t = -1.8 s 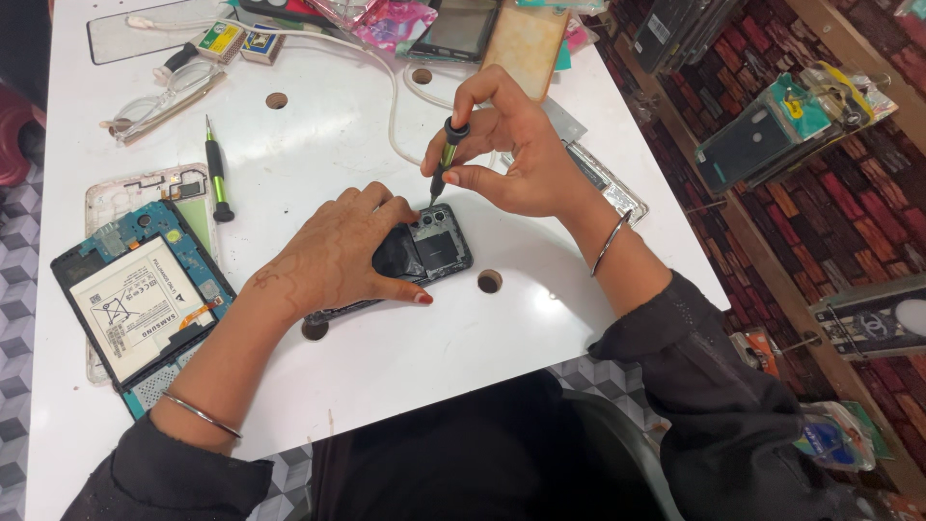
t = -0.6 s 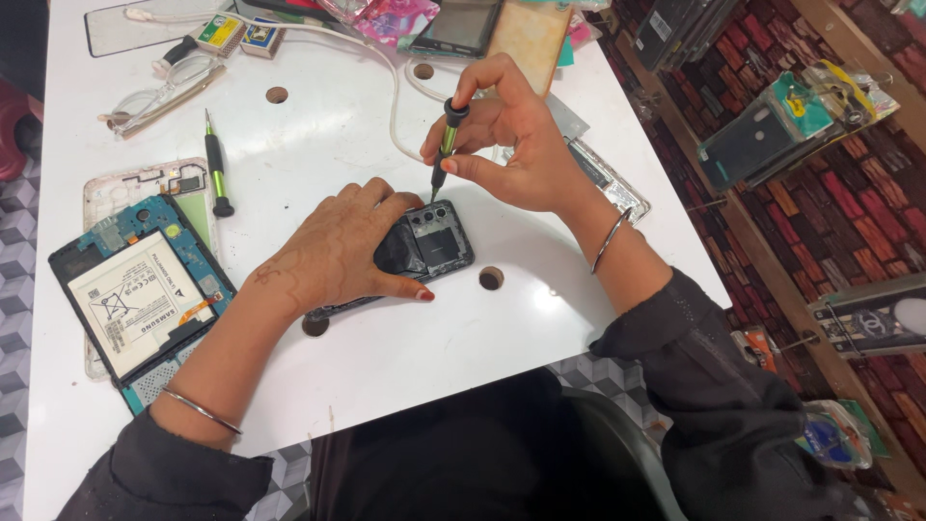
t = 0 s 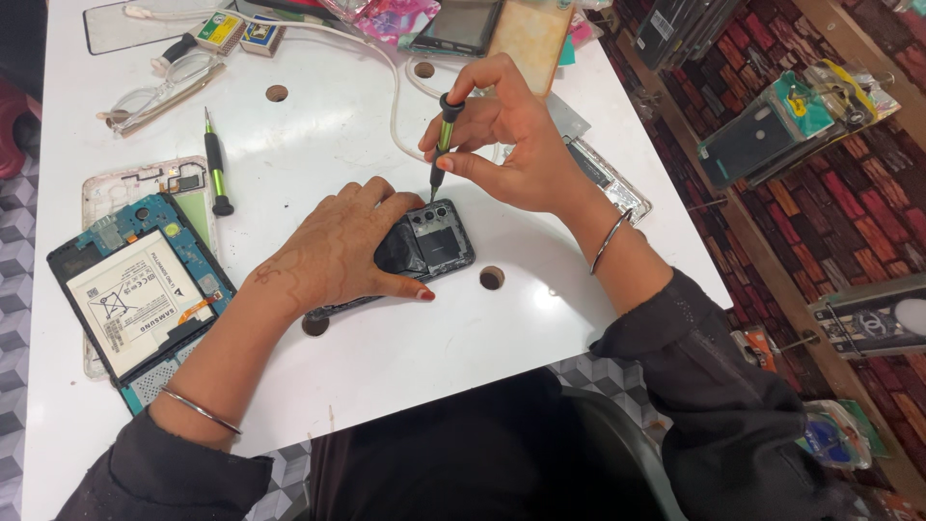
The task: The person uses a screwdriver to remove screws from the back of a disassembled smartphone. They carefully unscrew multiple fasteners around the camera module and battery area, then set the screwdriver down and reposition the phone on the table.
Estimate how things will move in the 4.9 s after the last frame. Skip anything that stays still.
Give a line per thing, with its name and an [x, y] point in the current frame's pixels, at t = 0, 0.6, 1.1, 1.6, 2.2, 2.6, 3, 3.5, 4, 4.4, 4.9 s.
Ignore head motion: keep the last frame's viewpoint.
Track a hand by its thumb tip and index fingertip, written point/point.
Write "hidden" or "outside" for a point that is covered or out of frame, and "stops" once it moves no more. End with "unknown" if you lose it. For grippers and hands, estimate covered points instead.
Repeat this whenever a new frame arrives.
right hand: [440, 160]/[460, 102] [440, 152]/[465, 115] [435, 158]/[476, 129] [433, 160]/[466, 128] [432, 166]/[468, 119] [423, 163]/[443, 96] [423, 157]/[446, 93] [425, 158]/[449, 94] [425, 155]/[448, 95] [427, 152]/[448, 95] [438, 137]/[447, 92]

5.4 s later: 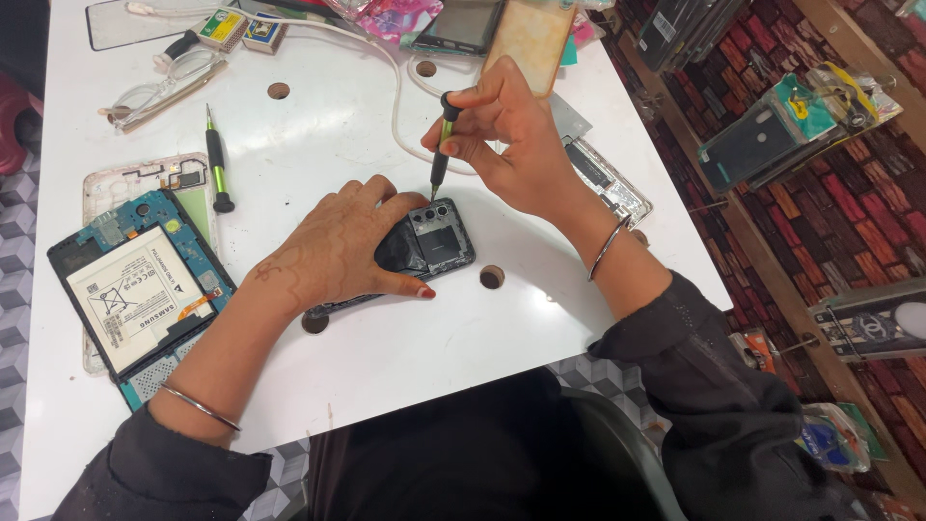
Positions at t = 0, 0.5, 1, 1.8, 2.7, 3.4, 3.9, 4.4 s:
black and green precision screwdriver: [443, 143] [442, 140] [447, 148] [437, 146] [430, 149] [459, 140] [466, 133] [463, 130]
black smartphone with back removed: [391, 256] [391, 255] [391, 257] [391, 256] [390, 258] [393, 258] [391, 264] [381, 277]
left hand: [429, 302]/[423, 207] [428, 301]/[423, 205] [429, 302]/[421, 206] [429, 300]/[423, 208] [430, 301]/[417, 203] [430, 305]/[428, 208] [443, 286]/[409, 191] [427, 246]/[348, 217]
right hand: [449, 137]/[467, 106] [444, 158]/[463, 109] [430, 168]/[461, 107] [430, 164]/[448, 101] [424, 167]/[438, 114] [423, 149]/[484, 91] [431, 139]/[479, 88] [428, 144]/[477, 89]

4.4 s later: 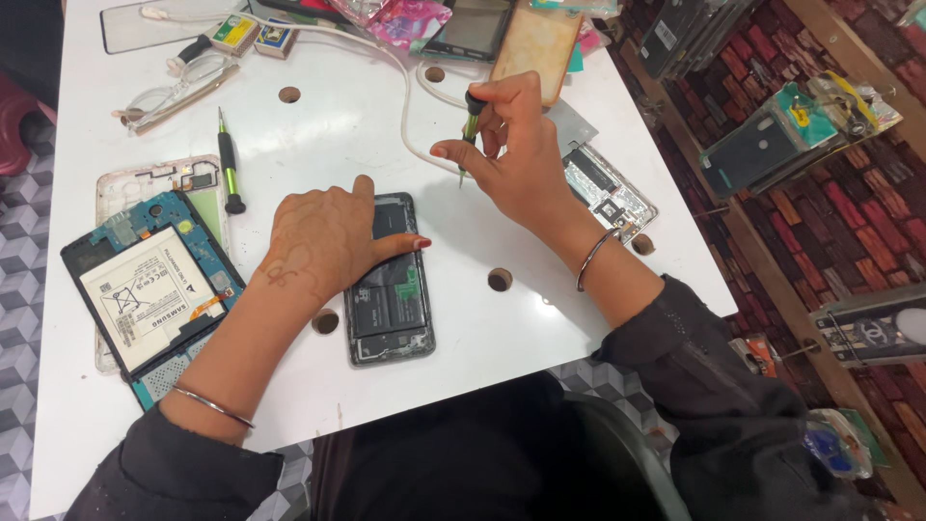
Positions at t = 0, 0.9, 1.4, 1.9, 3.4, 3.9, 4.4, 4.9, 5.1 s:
black and green precision screwdriver: [469, 135] [468, 140] [464, 139] [469, 147] [449, 197] [449, 195] [457, 212] [438, 229] [445, 209]
black smartphone with back removed: [386, 278] [387, 279] [397, 248] [392, 239] [346, 160] stops
left hand: [432, 248]/[354, 219] [410, 327]/[409, 213] [420, 285]/[403, 203] [311, 162]/[292, 161] [304, 177]/[304, 168] [372, 190]/[361, 167] [387, 208]/[370, 192] [386, 224]/[372, 206] [376, 190]/[369, 175]
right hand: [435, 148]/[483, 94] [436, 150]/[485, 102] [438, 148]/[476, 99] [442, 138]/[470, 95] [400, 226]/[397, 188] [398, 204]/[406, 191] [403, 210]/[405, 201] [427, 214]/[400, 209] [439, 207]/[404, 193]

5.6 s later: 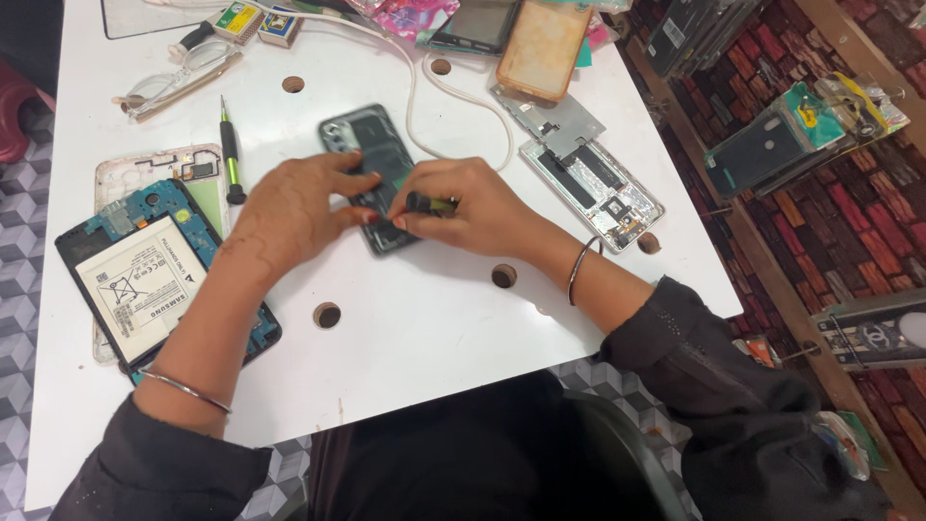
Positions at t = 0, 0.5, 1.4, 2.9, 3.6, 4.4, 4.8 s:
black and green precision screwdriver: [440, 205] [437, 231] [434, 228] [439, 229] [438, 237] [439, 230] [436, 226]
black smartphone with back removed: [375, 179] [401, 194] stops
left hand: [371, 220]/[375, 183] [385, 215]/[397, 201] [386, 220]/[399, 198] [380, 231]/[400, 197] stops
right hand: [405, 227]/[395, 217] [409, 259]/[397, 248] [403, 257]/[398, 249] [415, 253]/[402, 250] [420, 259]/[391, 257] [414, 254]/[402, 246] [420, 247]/[407, 241]

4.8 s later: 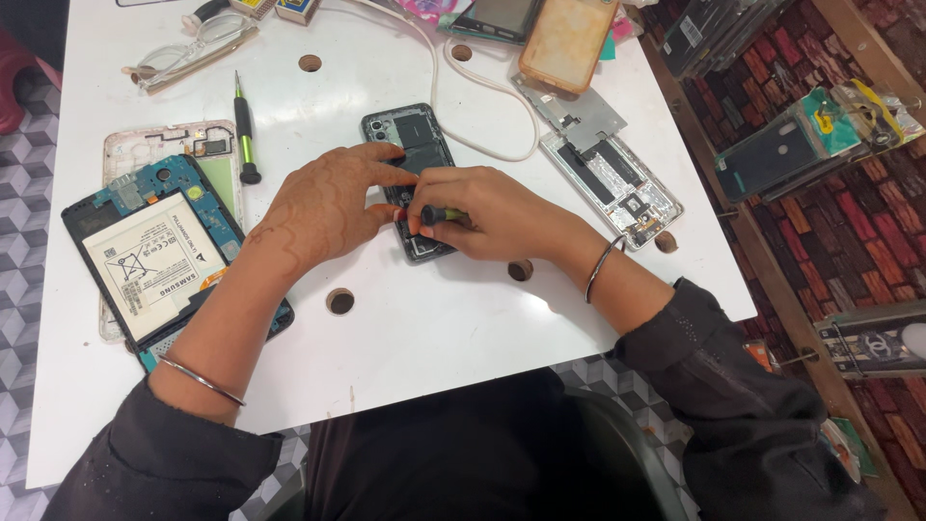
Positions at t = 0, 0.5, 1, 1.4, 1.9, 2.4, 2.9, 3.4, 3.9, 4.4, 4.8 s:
black and green precision screwdriver: [453, 216] [456, 223] [446, 228] [438, 235] [440, 236] [441, 236] [441, 235] [445, 232] [445, 233] [526, 138] [487, 135]
left hand: [400, 218]/[413, 184] [401, 218]/[414, 184] [400, 216]/[411, 185] [388, 216]/[409, 185] [391, 215]/[410, 184] [394, 215]/[411, 184] [394, 215]/[411, 184] [396, 215]/[412, 187] [397, 215]/[410, 185] [409, 251]/[413, 183] [404, 249]/[412, 182]
right hand: [435, 236]/[422, 229] [436, 248]/[424, 240] [440, 244]/[413, 229] [438, 240]/[406, 233] [444, 234]/[409, 234] [442, 238]/[409, 235] [440, 240]/[409, 235] [450, 237]/[412, 231] [451, 235]/[411, 232] [504, 108]/[518, 78] [474, 139]/[518, 69]

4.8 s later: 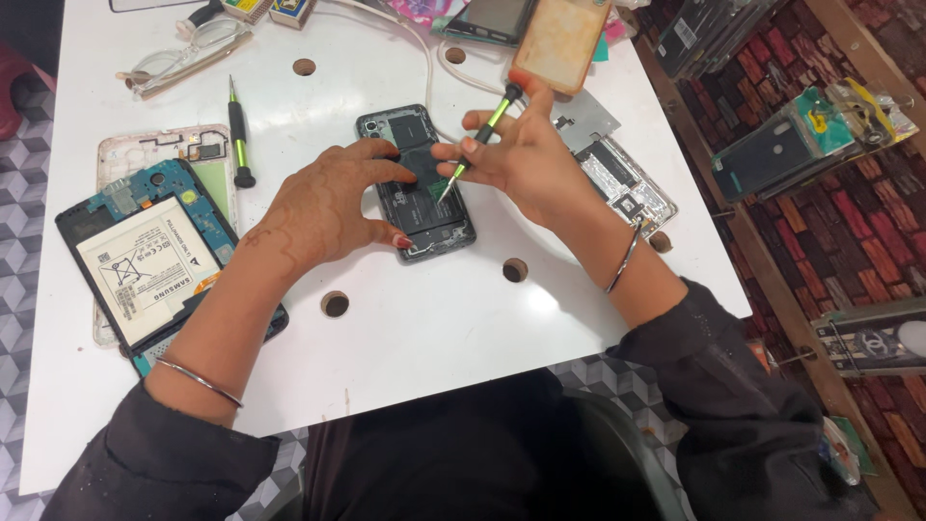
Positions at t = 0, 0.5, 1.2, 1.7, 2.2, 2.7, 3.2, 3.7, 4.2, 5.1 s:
black and green precision screwdriver: [482, 137] [446, 152] [431, 175] [435, 172] [433, 171] [433, 170] [432, 169] [429, 173] [427, 167] [443, 148]
left hand: [400, 251]/[408, 184] [400, 251]/[408, 185] [397, 250]/[409, 184] [398, 249]/[406, 183] [410, 233]/[406, 183] [418, 229]/[411, 165] [415, 238]/[412, 158] [414, 237]/[408, 154] [409, 239]/[407, 154] [403, 240]/[400, 156]
right hand: [468, 142]/[512, 72] [425, 183]/[453, 77] [423, 216]/[423, 123] [436, 198]/[448, 136] [445, 190]/[453, 134] [442, 194]/[449, 129] [421, 199]/[440, 128] [422, 204]/[438, 134] [427, 195]/[439, 127] [430, 166]/[461, 79]

